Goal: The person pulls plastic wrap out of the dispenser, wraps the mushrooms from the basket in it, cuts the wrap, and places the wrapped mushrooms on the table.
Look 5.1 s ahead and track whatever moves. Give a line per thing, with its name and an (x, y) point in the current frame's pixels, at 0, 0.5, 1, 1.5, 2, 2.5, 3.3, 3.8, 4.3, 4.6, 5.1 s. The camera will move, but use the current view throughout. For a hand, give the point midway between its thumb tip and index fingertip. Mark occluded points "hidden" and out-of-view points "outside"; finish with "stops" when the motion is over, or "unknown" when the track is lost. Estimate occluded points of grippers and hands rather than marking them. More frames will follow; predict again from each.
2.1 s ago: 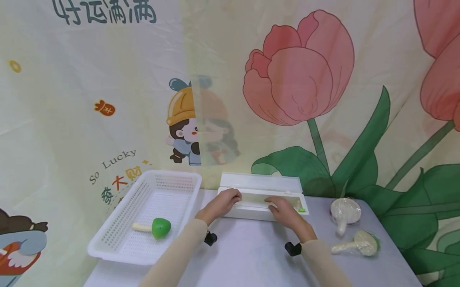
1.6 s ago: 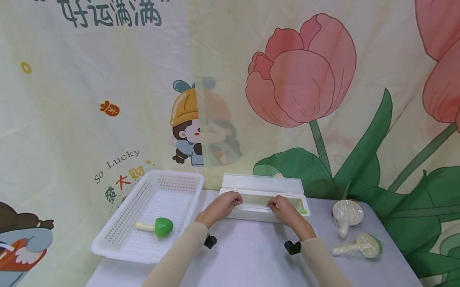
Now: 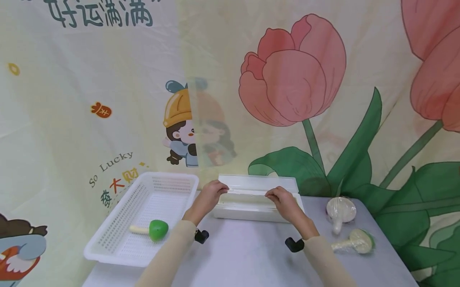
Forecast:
clear plastic wrap sheet: (248, 197) (253, 201) (255, 202) (259, 196) (259, 187) (261, 182) (263, 196) (263, 196) (264, 188) (264, 188) (262, 230)
left hand: (226, 192) (225, 195) (224, 199) (225, 189) (224, 178) (223, 167) (220, 193) (219, 192) (215, 183) (215, 184) (215, 240)
right hand: (265, 199) (281, 212) (286, 207) (293, 194) (297, 183) (304, 174) (310, 195) (314, 199) (316, 185) (319, 184) (311, 236)

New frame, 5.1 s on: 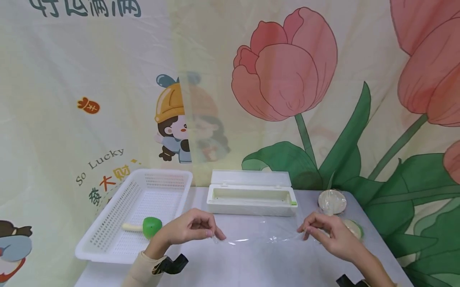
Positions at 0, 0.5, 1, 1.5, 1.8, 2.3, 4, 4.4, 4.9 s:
green-capped toy mushroom: (147, 227) (147, 227) (147, 227) (147, 227) (147, 227) (147, 227) (143, 237) (156, 214) (184, 195)
clear plastic wrap sheet: (257, 225) (253, 243) (252, 246) stops
left hand: (210, 236) (214, 278) (224, 286) (195, 227) (172, 205) (149, 207) (132, 237) (145, 220) (170, 204)
right hand: (304, 229) (293, 267) (281, 271) stops

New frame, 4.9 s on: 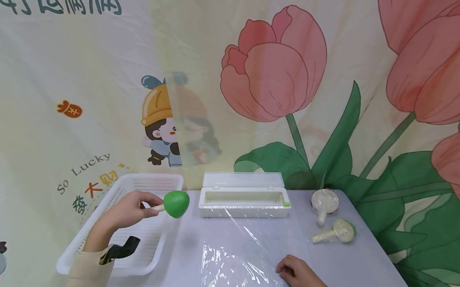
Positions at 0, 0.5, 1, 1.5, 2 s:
green-capped toy mushroom: (170, 205) (195, 216) (231, 230) (242, 235) (249, 245)
left hand: (159, 211) (188, 219) (222, 236) (232, 243) (239, 251)

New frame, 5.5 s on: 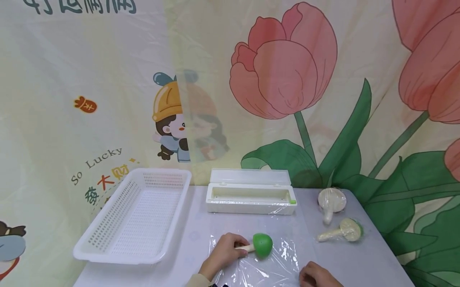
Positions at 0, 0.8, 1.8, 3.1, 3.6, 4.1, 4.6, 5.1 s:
green-capped toy mushroom: (257, 246) (256, 248) (254, 246) (253, 244) (252, 242) (251, 240) (252, 237) (252, 236)
clear plastic wrap sheet: (254, 254) (250, 241) (249, 238) (247, 235) (247, 233) (248, 230) stops
left hand: (247, 252) (247, 255) (232, 286) (207, 229) (213, 228) (234, 248) (233, 243) (232, 244)
right hand: (299, 283) (273, 235) (257, 240) (258, 242) (257, 239) (259, 236) (265, 227) (257, 233)

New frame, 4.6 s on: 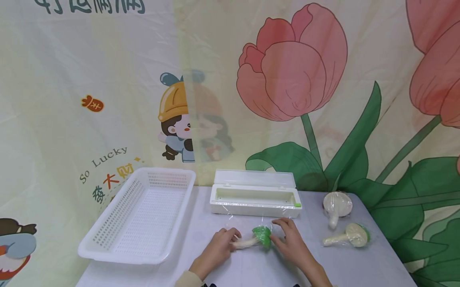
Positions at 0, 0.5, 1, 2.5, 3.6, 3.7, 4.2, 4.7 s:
green-capped toy mushroom: (256, 239) (255, 238) (259, 238) (256, 225) (256, 223) (256, 223) (260, 228) (267, 229)
clear plastic wrap sheet: (253, 230) (253, 230) (257, 230) (254, 222) (254, 220) (254, 220) (258, 224) (267, 225)
left hand: (237, 246) (236, 246) (238, 246) (235, 237) (234, 233) (234, 233) (235, 232) (243, 222)
right hand: (269, 230) (260, 236) (263, 235) (261, 223) (261, 222) (261, 222) (269, 223) (292, 210)

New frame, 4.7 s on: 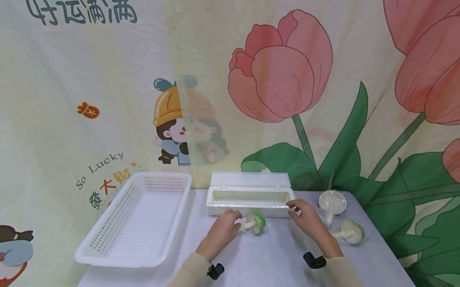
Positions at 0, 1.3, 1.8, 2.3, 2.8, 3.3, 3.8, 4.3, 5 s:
clear plastic wrap sheet: (250, 219) (240, 207) stops
small green slide cutter: (293, 204) (293, 204) (294, 206) (293, 205) (292, 204) (287, 203) (275, 204) stops
left hand: (239, 223) (285, 200) (292, 204) (291, 203) (287, 204) (282, 205) (271, 205) stops

